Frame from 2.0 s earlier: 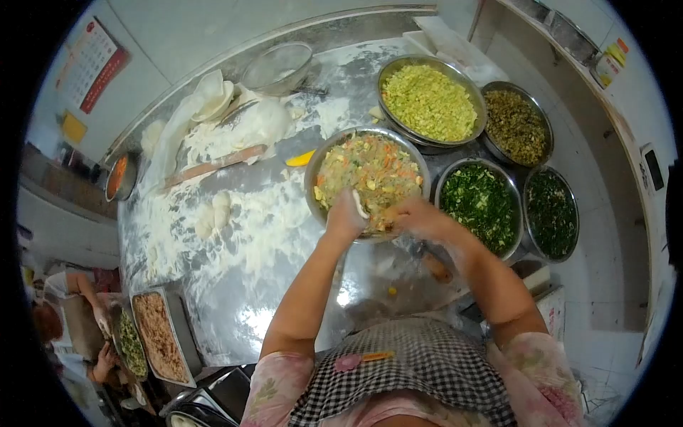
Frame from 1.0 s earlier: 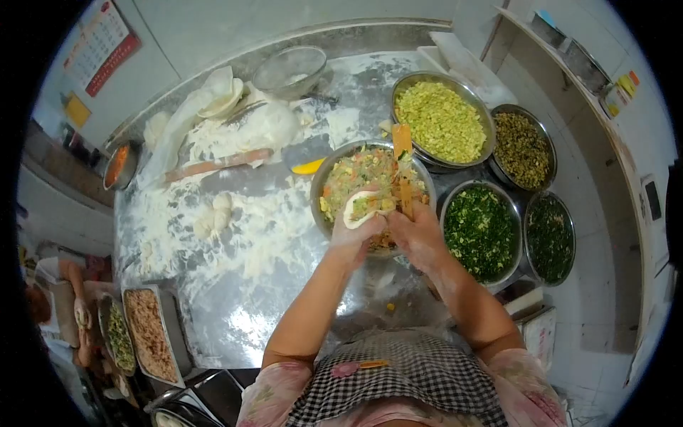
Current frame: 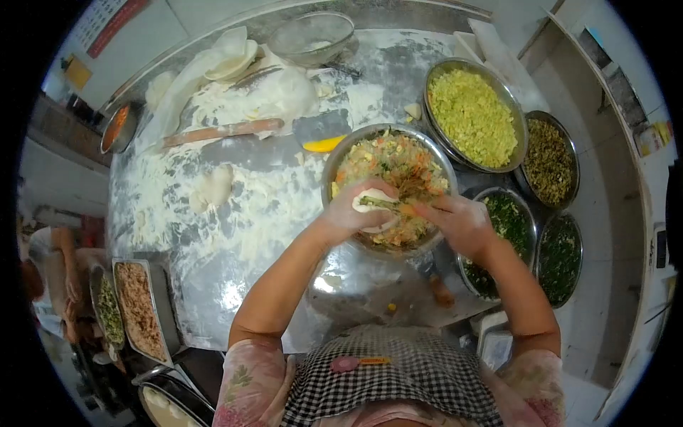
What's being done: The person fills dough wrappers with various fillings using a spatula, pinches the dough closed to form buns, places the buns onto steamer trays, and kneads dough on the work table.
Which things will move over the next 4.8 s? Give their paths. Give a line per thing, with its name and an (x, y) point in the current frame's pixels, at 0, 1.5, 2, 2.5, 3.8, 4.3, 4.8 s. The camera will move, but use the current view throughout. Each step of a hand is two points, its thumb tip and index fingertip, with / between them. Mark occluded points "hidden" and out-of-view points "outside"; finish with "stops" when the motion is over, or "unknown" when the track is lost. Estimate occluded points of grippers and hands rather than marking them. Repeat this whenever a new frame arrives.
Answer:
wooden spatula: (393, 206) (452, 207) (452, 207) (452, 207) (411, 191) (432, 201) (432, 201)
filled dough bun: (374, 208) (390, 221) (383, 235) (371, 229) (371, 220) (360, 237) (318, 280)
left hand: (388, 222)/(392, 197) (403, 229)/(400, 200) (402, 266)/(396, 197) (391, 251)/(387, 193) (382, 235)/(377, 183) (378, 261)/(362, 199) (308, 280)/(320, 255)
right hand: (443, 221)/(417, 204) (418, 223)/(409, 204) (403, 240)/(399, 225) (385, 243)/(384, 228) (419, 203)/(416, 186) (369, 254)/(369, 239) (317, 288)/(315, 274)

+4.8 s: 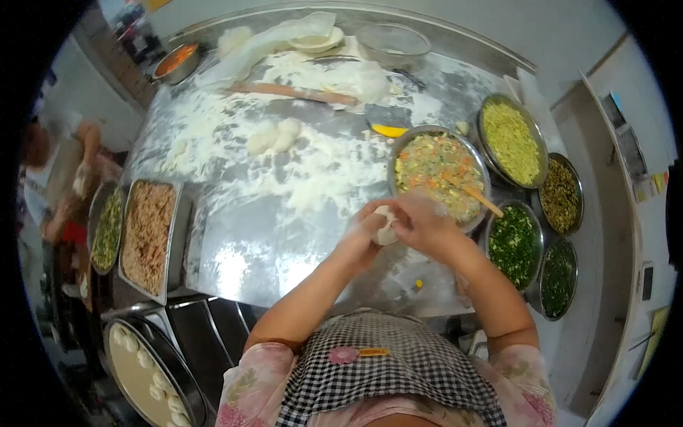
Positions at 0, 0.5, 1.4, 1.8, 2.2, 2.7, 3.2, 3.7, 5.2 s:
filled dough bun: (384, 225) (307, 252) (238, 421) outside (166, 426) outside hidden hidden hidden
steel cart: (213, 347) (213, 347) (213, 347) (213, 347) (213, 347) (213, 347) outside outside outside
left hand: (385, 216)/(394, 201) (295, 261)/(293, 236) (232, 425)/(229, 408) outside outside outside outside outside unknown
right hand: (398, 220)/(399, 208) (310, 252)/(305, 244) (221, 417)/(228, 417) outside (171, 417)/(160, 413) outside outside outside outside

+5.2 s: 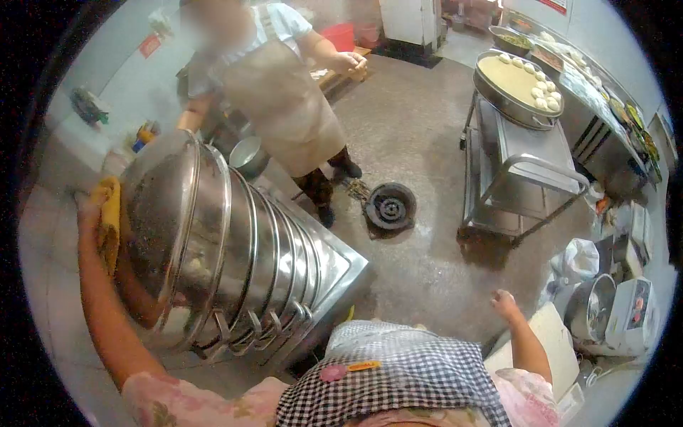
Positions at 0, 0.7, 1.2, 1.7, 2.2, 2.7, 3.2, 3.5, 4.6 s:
domed steel steamer lid: hidden hidden hidden hidden hidden hidden (185, 250) (199, 245) (199, 244)
yellow cloth: hidden hidden hidden hidden hidden hidden (124, 241) (139, 235) (143, 236)
right hand: (493, 302)/(493, 294) (472, 328)/(475, 323) (483, 312)/(482, 307) (474, 319)/(470, 313) (479, 333)/(482, 327) (479, 334)/(479, 332) (477, 361)/(477, 359) (477, 367)/(477, 364) (467, 351)/(469, 349)

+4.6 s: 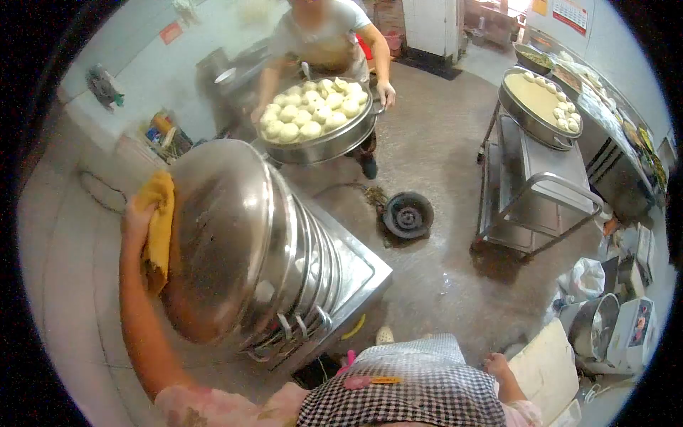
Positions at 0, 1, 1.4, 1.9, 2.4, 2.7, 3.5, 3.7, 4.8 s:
domed steel steamer lid: (219, 240) (199, 237) (192, 241) (192, 216) stops
yellow cloth: (158, 226) (136, 248) (125, 268) hidden hidden hidden hidden hidden hidden
round gas burner: (408, 216) (408, 216) (408, 216) (408, 216) (408, 216) (408, 216) (403, 208) (400, 204) (391, 174)
left hand: (152, 202)/(144, 195) (360, 295)/(346, 293) (316, 279)/(302, 280) (312, 69)/(294, 65) (364, 198)/(370, 206) (377, 227)/(377, 237) (379, 219)/(384, 224) (378, 217)/(384, 219) (374, 191)/(379, 189)
right hand: (482, 362)/(483, 361) (486, 229)/(485, 228) (463, 199)/(462, 198) (457, 170)/(456, 173) (448, 172)/(452, 177) (427, 192)/(432, 198) (425, 197)/(429, 204) (422, 194)/(425, 201) (405, 155)/(407, 162)

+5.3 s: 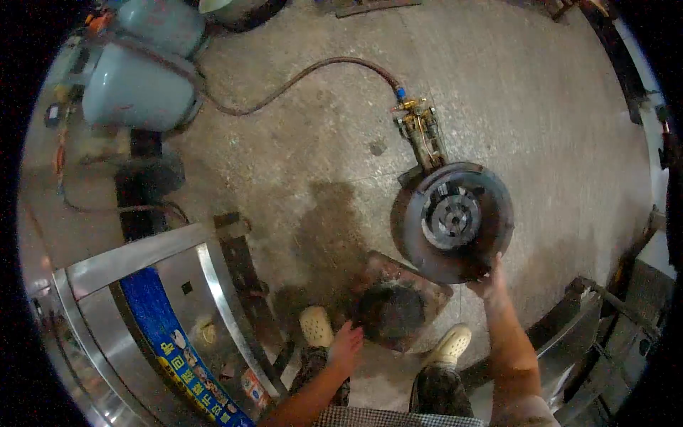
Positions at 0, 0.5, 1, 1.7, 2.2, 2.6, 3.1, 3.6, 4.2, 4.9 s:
round gas burner: (457, 222) (389, 63) stops
left hand: (348, 324)/(350, 325) (322, 360)/(330, 350) outside outside outside outside outside outside unknown
right hand: (501, 246)/(480, 252) (455, 199)/(453, 199) outside unknown

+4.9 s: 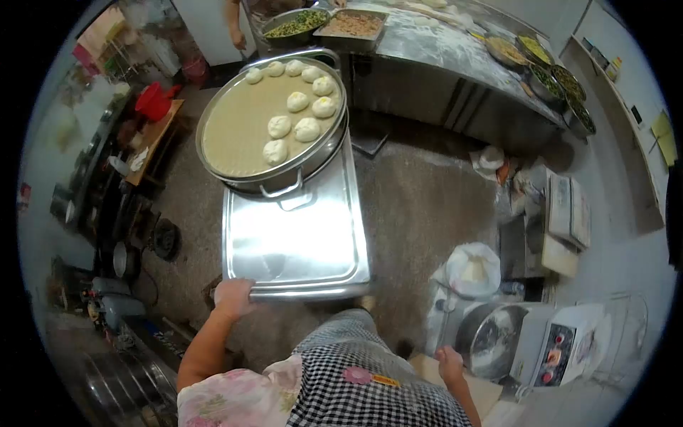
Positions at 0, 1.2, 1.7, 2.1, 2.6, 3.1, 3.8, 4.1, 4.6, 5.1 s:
wooden spatula: hidden (521, 58) (521, 58) (521, 58) (521, 58) (521, 58) (520, 43) (515, 57) (470, 23) (575, 93)
steel cart: (290, 213) (403, 4) (403, 4) (403, 4) (403, 4) (403, 4) (403, 4) (403, 4) hidden hidden
piece of white dough: hidden hidden (426, 12) (424, 16) (434, 26) (432, 34) (422, 39) (425, 37) (473, 22) (513, 55)
left hand: (260, 303)/(251, 289) (417, 98)/(420, 91) (427, 24)/(424, 21) (423, 22)/(420, 16) (434, 36)/(430, 30) (437, 46)/(431, 37) (416, 37)/(412, 37) (419, 41)/(415, 38) (468, 28)/(467, 31) (514, 64)/(511, 62)
right hand: (442, 350)/(441, 354) (505, 115)/(501, 108) (499, 87)/(496, 85) (489, 69)/(487, 69) (481, 63)/(477, 62) (507, 53)/(505, 49) (525, 49)/(525, 50) (517, 63)/(519, 66) (474, 25)/(472, 29) (579, 101)/(579, 100)

